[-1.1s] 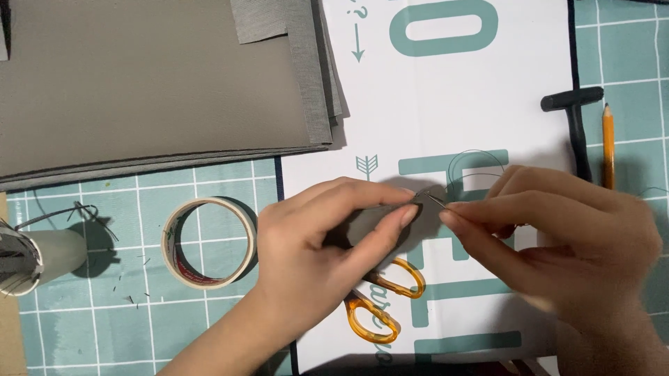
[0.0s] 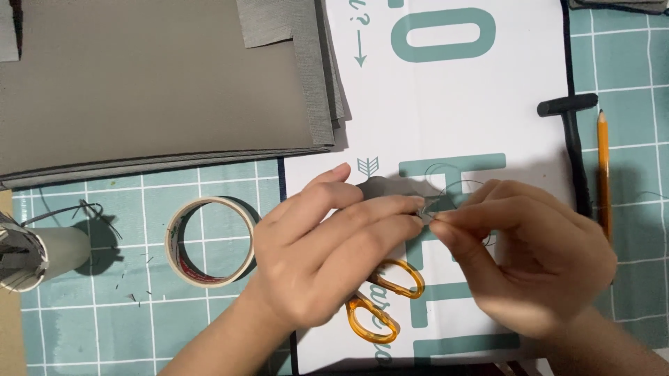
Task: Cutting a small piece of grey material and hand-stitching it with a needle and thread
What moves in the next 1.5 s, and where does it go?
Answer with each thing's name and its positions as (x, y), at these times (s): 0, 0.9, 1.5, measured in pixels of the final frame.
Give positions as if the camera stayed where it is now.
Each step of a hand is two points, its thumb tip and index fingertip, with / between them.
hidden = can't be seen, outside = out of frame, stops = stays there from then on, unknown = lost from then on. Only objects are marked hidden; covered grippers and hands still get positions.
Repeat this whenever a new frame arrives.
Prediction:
small grey fabric piece: (389, 194) (381, 186) (319, 162)
sewing needle with thread: (430, 215) (424, 205) (411, 198)
left hand: (395, 237)/(408, 220) (392, 224)/(406, 209) (291, 159)/(329, 149)
right hand: (435, 220)/(454, 222) (431, 222)/(436, 217) (436, 222)/(434, 229)

